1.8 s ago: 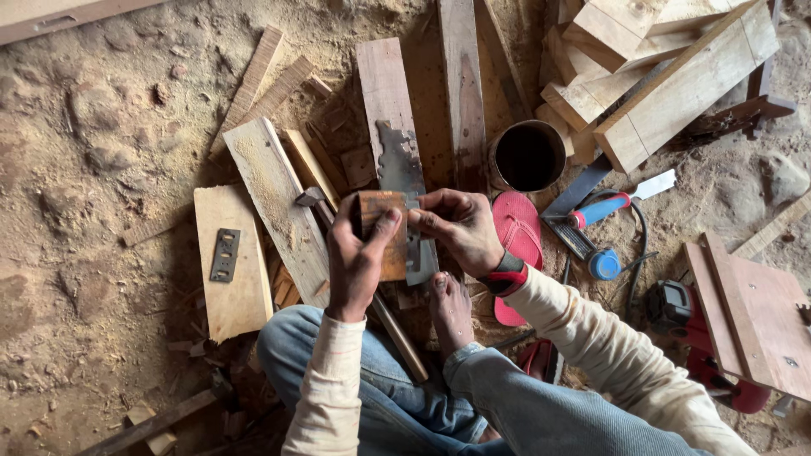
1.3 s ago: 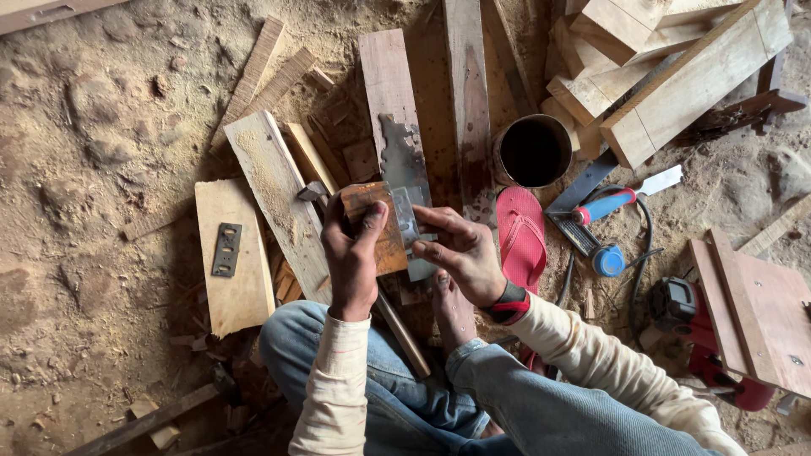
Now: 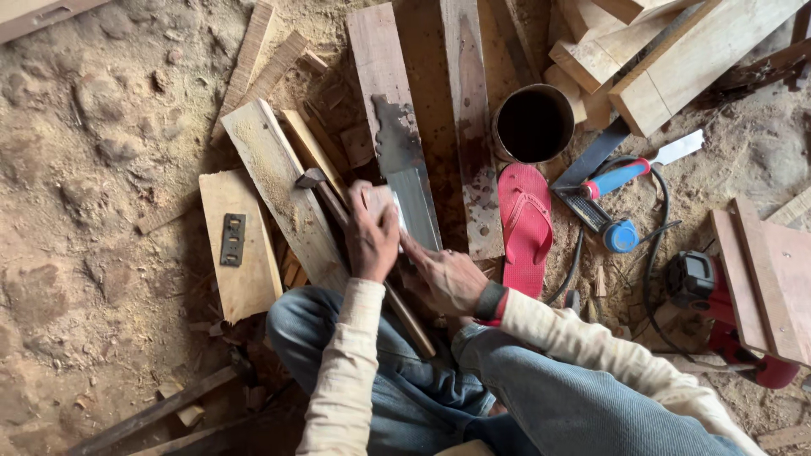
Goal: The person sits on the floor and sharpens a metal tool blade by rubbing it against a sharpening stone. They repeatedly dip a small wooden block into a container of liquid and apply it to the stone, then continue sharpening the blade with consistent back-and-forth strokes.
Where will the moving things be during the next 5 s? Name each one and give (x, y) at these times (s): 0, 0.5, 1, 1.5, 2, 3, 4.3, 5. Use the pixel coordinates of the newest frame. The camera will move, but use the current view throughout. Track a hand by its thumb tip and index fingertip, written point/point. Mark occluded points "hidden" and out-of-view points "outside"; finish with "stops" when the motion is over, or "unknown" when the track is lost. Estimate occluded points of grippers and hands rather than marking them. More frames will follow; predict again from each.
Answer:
wooden block holding a metal blade: (384, 210) (378, 183) (381, 182) (382, 182) (381, 180) (373, 158) (395, 239) (376, 172)
left hand: (390, 211)/(360, 188) (383, 177)/(351, 150) (387, 177)/(364, 157) (384, 176)/(354, 153) (384, 176)/(361, 158) (376, 152)/(346, 125) (398, 240)/(375, 217) (382, 170)/(356, 145)
right hand: (411, 283)/(406, 226) (407, 266)/(403, 203) (409, 271)/(400, 203) (407, 277)/(400, 203) (406, 276)/(401, 201) (393, 252)/(392, 177) (421, 325)/(412, 238) (400, 265)/(396, 189)

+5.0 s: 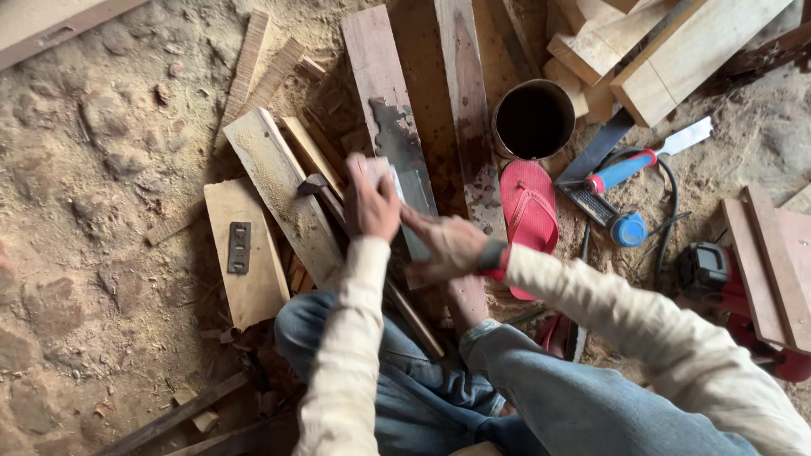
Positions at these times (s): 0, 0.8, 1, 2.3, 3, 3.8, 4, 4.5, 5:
wooden block holding a metal blade: (380, 179) (404, 239) (391, 186) (409, 234) (402, 228) (411, 194) (413, 223) (419, 234) (425, 235)
left hand: (386, 176)/(359, 152) (410, 236)/(385, 213) (397, 182)/(367, 158) (415, 224)/(399, 205) (409, 226)/(394, 208) (417, 189)/(384, 159) (417, 221)/(390, 196) (422, 233)/(397, 208) (427, 234)/(402, 209)
right hand: (406, 271)/(400, 195) (435, 326)/(425, 254) (424, 277)/(412, 207) (437, 329)/(429, 256) (432, 327)/(419, 253) (446, 281)/(441, 218) (441, 281)/(426, 219) (454, 294)/(431, 245) (448, 290)/(435, 236)

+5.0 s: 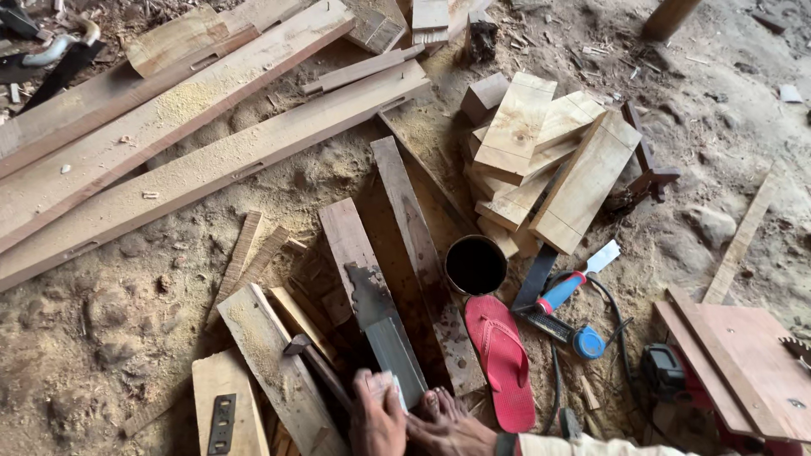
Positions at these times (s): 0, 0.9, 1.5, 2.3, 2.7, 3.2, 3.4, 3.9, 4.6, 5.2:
wooden block holding a metal blade: (389, 390) (376, 374) (374, 402) (335, 330) (342, 337) (357, 367) (358, 373) (372, 380) (377, 387) (373, 387)
left hand: (391, 389)/(364, 368) (384, 371)/(352, 349) (382, 395)/(355, 376) (318, 315)/(295, 300) (333, 321)/(306, 303) (349, 350)/(332, 329) (351, 352)/(333, 332) (362, 359)/(348, 340) (370, 362)/(356, 342) (365, 368)/(352, 349)
right hand: (422, 445)/(397, 387) outside/(388, 394) outside/(387, 420) (373, 355)/(363, 323) (390, 350)/(387, 347) (393, 382)/(390, 372) (397, 381)/(392, 371) (394, 364)/(393, 354) (395, 347)/(392, 340) (402, 350)/(395, 342)

